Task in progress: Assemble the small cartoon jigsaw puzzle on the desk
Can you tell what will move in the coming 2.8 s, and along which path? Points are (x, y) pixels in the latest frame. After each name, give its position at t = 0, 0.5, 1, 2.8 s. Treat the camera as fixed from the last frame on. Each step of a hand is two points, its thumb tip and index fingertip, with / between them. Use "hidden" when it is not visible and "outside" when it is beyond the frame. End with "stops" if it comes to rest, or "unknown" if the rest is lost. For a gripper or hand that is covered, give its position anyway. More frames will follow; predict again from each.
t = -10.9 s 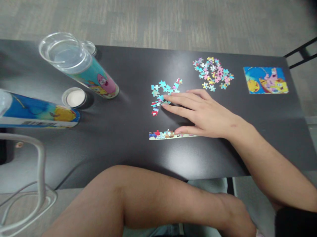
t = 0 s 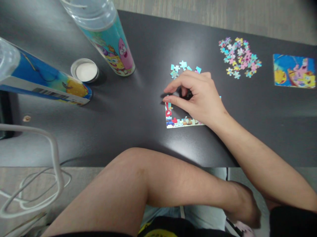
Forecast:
right hand: (167, 93)/(163, 97) (198, 73)/(206, 76) (195, 92)/(199, 89) (188, 99)/(190, 96)

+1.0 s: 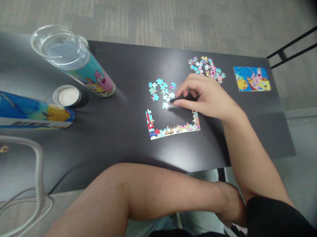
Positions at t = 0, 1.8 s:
left hand: (220, 211)/(227, 223) (235, 177)/(227, 169)
right hand: (173, 105)/(176, 102) (169, 111)/(170, 108)

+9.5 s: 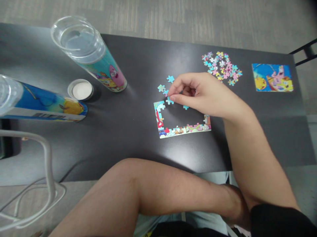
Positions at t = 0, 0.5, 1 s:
right hand: (168, 101)/(171, 100) (163, 105)/(166, 104) (166, 104)/(170, 104)

